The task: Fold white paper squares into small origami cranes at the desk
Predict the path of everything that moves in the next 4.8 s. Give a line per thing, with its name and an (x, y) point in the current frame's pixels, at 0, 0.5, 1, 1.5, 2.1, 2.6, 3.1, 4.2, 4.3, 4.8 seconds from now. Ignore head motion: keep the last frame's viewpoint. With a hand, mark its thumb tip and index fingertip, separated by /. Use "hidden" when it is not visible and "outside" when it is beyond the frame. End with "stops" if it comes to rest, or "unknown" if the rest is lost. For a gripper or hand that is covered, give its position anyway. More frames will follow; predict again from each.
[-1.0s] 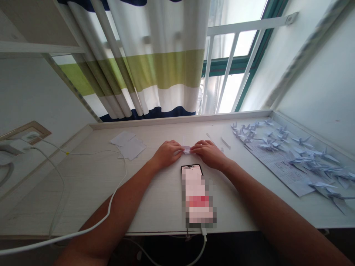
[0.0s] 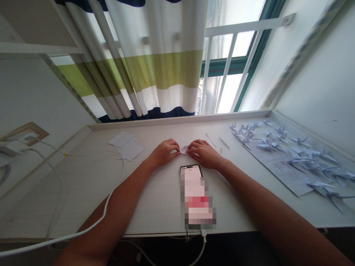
left hand: (181, 153)/(180, 154) (182, 153)/(183, 154) (185, 153)/(183, 154) (182, 153)/(182, 155) (181, 154)/(182, 156) (179, 154)/(178, 155) (181, 149)/(178, 146) (189, 146)/(187, 149) stops
right hand: (188, 154)/(185, 154) (189, 155)/(184, 154) (189, 156)/(184, 155) (189, 154)/(187, 156) (188, 156)/(185, 158) (188, 155)/(187, 157) (188, 154)/(184, 145) (190, 147)/(188, 148) (188, 146)/(186, 148) (186, 146)/(187, 148)

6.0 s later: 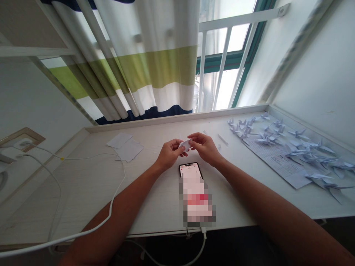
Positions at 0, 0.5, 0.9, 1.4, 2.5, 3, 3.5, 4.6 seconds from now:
left hand: (188, 147)/(187, 145) (182, 145)/(185, 140) (186, 146)/(186, 144) (186, 145)/(184, 138) (185, 144)/(185, 140) (185, 143)/(183, 139) (187, 144)/(184, 138) (186, 143)/(180, 144)
right hand: (189, 142)/(187, 140) (189, 146)/(186, 148) (189, 146)/(189, 146) (189, 147)/(188, 146) (188, 147)/(191, 146) (191, 145)/(190, 140) (188, 144)/(189, 146) (188, 146)/(191, 147)

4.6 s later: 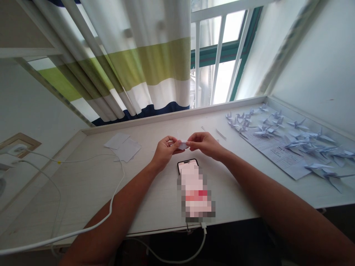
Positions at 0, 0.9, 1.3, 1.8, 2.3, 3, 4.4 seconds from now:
left hand: (183, 140)/(177, 142) (181, 137)/(178, 138) (183, 138)/(182, 144) (185, 143)/(185, 145) (186, 143)/(185, 147) (189, 145)/(189, 146) (190, 144)/(192, 148)
right hand: (185, 143)/(188, 144) (185, 141)/(185, 141) (185, 143)/(184, 145) (185, 142)/(184, 145) (184, 140)/(185, 146) (186, 136)/(188, 141) (187, 133)/(188, 139)

